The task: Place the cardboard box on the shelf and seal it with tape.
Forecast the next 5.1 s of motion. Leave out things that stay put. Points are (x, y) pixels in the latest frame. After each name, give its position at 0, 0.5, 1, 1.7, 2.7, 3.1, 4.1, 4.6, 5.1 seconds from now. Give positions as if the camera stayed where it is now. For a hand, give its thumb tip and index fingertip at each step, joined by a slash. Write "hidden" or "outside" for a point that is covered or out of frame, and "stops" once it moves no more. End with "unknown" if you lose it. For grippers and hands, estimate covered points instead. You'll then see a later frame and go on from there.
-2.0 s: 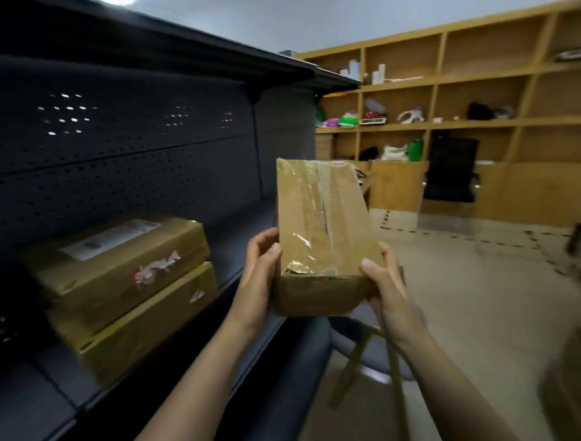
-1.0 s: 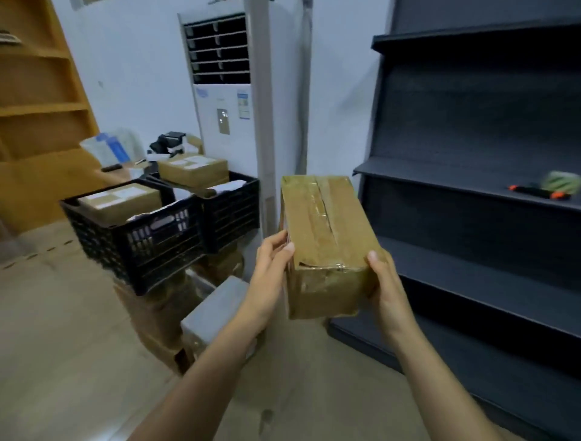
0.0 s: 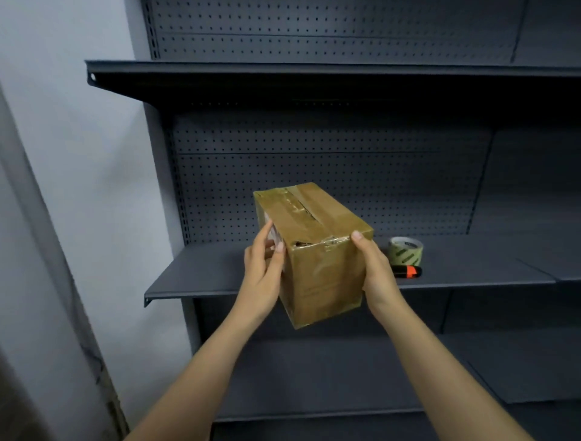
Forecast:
brown cardboard box with white label and red print: (316, 255) (304, 246) (294, 243) (300, 239) (298, 234) stops
left hand: (280, 241)/(271, 216) (293, 233)/(281, 218) (257, 213)/(240, 209) (259, 223)/(254, 216) (277, 219)/(274, 210) (274, 211)/(274, 213) (273, 220)/(275, 214) stops
right hand: (349, 230)/(342, 229) (334, 213)/(323, 219) (315, 234)/(325, 230) (315, 217)/(327, 216) (296, 212)/(299, 209) (277, 213)/(278, 211) (283, 211)/(279, 212) (280, 219)/(278, 216) (279, 219)/(278, 217)

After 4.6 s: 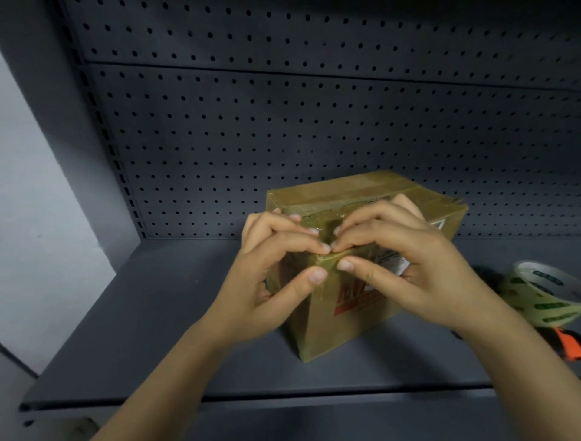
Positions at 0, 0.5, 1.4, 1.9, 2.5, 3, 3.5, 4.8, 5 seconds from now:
roll of clear tape with yellow-green core: (542, 295) (542, 295) (542, 295) (542, 295) (538, 290) (574, 292) outside (403, 356) (393, 346)
left hand: (322, 259)/(325, 239) (329, 259)/(329, 246) (473, 382)/(446, 374) (553, 360)/(521, 351) (511, 311)/(495, 310) outside/(554, 290) outside/(547, 438) (405, 339)/(402, 345) (397, 323)/(386, 339)
right hand: (341, 258)/(332, 246) (339, 260)/(332, 248) (503, 361)/(506, 355) outside (540, 305)/(542, 299) outside outside/(569, 349) (375, 231)/(375, 231) (354, 226)/(360, 228)

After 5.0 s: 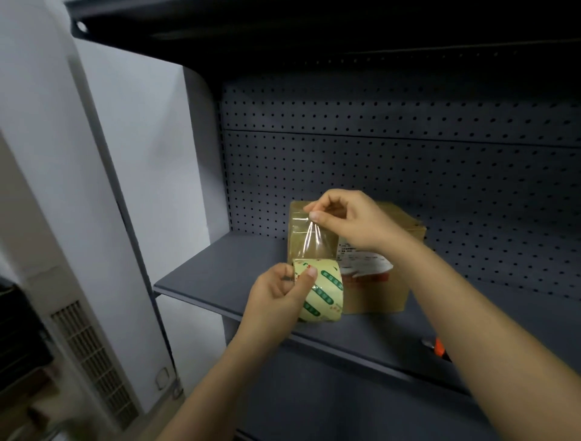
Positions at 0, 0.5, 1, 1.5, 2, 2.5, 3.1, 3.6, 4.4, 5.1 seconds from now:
roll of clear tape with yellow-green core: (319, 290) (310, 284) (317, 282) (316, 282) (312, 279) (312, 280) (311, 292) (310, 290) (349, 286) (362, 282)
black and orange utility knife: (440, 348) (440, 348) (440, 348) (440, 348) (440, 348) (440, 348) (440, 348) (440, 348) (440, 348) (470, 360)
left hand: (314, 268)/(312, 282) (305, 256)/(303, 274) (312, 259)/(309, 275) (309, 258)/(312, 276) (308, 256)/(303, 267) (308, 261)/(310, 271) (308, 268)/(319, 288) (307, 256)/(292, 290) (352, 269)/(347, 277) (367, 263)/(360, 273)
right hand: (309, 216)/(313, 218) (305, 211)/(308, 214) (305, 212)/(309, 216) (307, 218)/(316, 201) (314, 224)/(296, 222) (308, 229)/(291, 223) (301, 233)/(292, 220) (301, 236)/(295, 218) (344, 237)/(340, 219) (469, 356)/(470, 339)

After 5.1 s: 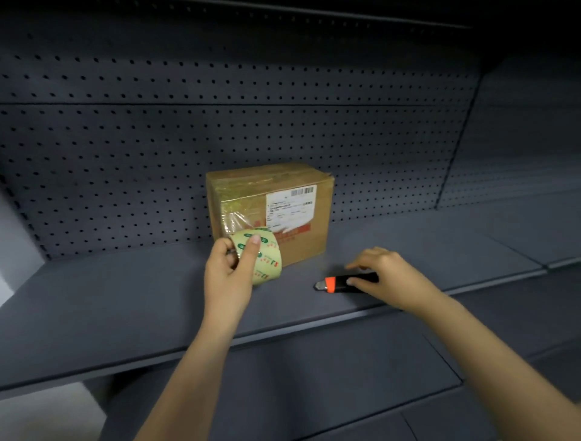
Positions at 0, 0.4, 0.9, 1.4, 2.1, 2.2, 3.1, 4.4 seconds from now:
black and orange utility knife: (351, 283) (351, 264) (316, 217) (318, 209) (299, 218) (295, 218) (285, 212) (313, 272)
left hand: (255, 235)/(250, 248) (256, 235)/(245, 249) (251, 233)/(230, 228) (252, 233)/(232, 227) (218, 227)/(228, 225) (220, 228)/(228, 225) stops
right hand: (348, 280)/(345, 266) (351, 269)/(347, 258) (312, 219)/(302, 203) (310, 211)/(304, 203) (297, 229)/(295, 215) (292, 229)/(288, 215) (285, 215)/(274, 201) (278, 210)/(275, 203)

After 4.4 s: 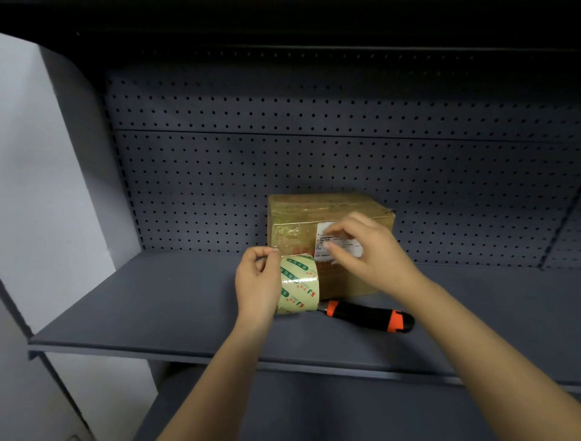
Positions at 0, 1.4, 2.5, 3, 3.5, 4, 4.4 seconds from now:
roll of clear tape with yellow-green core: (296, 284) (278, 306) (226, 281) (219, 254) (231, 231) (247, 239) (245, 239)
left hand: (274, 252)/(278, 252) (259, 270)/(262, 277) (230, 257)/(225, 275) (215, 222)/(212, 244) (243, 193)/(235, 213) (264, 203)/(244, 222) (267, 206)/(236, 220)
right hand: (327, 243)/(326, 235) (278, 266)/(274, 253) (254, 246)/(255, 252) (240, 203)/(244, 214) (267, 176)/(275, 192) (285, 194)/(293, 206) (286, 197)/(294, 208)

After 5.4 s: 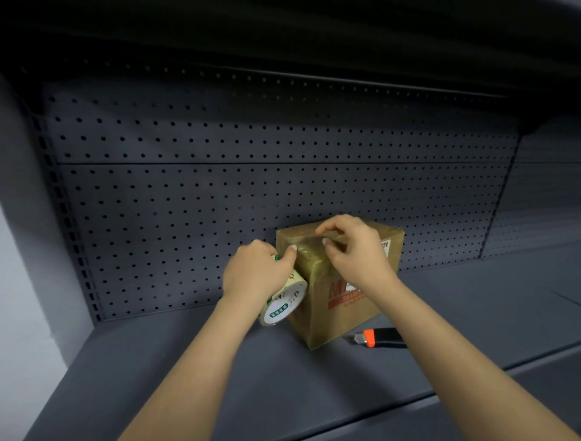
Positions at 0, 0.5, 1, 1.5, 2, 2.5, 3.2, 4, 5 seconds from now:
brown cardboard box with white label and red print: (338, 280) (340, 279) (353, 281) (351, 281) (352, 281) (357, 280) stops
roll of clear tape with yellow-green core: (282, 296) (280, 293) (318, 308) (323, 322) (327, 335) (330, 335) (339, 339) stops
black and orange utility knife: (386, 338) (386, 338) (386, 338) (386, 338) (386, 338) (386, 338) (392, 345) (428, 328) (371, 302)
left hand: (294, 242)/(274, 273) (278, 260)/(271, 282) (321, 277)/(305, 303) (327, 283)/(321, 311) (325, 284)/(317, 285) (322, 284)/(324, 290) (330, 286)/(330, 291) stops
right hand: (326, 240)/(316, 234) (307, 255)/(303, 244) (348, 265)/(332, 251) (336, 261)/(332, 253) (334, 264)/(334, 253) (358, 256)/(352, 245) (405, 346)/(384, 321) (423, 335)/(425, 329) (394, 311)/(384, 299)

